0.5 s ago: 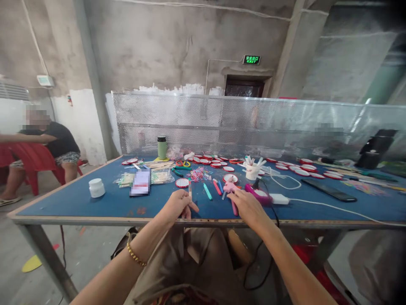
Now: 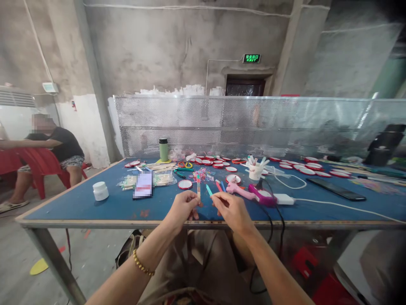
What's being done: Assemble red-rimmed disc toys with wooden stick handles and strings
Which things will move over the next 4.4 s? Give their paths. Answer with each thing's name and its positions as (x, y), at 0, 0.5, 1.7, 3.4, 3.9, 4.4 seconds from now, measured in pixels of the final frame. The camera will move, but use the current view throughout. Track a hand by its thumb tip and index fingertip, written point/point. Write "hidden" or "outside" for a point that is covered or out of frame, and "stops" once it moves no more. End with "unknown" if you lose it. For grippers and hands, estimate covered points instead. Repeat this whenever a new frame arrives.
wooden craft stick with colored tip: (199, 191) (199, 188) (201, 197) (198, 200) stops
right hand: (213, 197)/(210, 202) (203, 198)/(203, 206) (204, 202)/(209, 209) (272, 184)/(273, 190) (274, 172)/(273, 175) (242, 195)/(243, 195)

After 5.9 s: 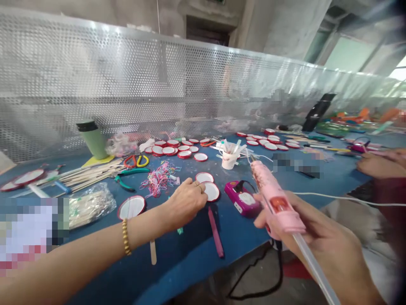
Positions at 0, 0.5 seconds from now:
light pink glue gun: (274, 199) (267, 208)
red-rimmed white disc: (211, 191) (207, 175)
left hand: (198, 201)/(200, 204) (202, 180)/(202, 183)
right hand: (266, 217)/(260, 204) (262, 233)/(258, 218)

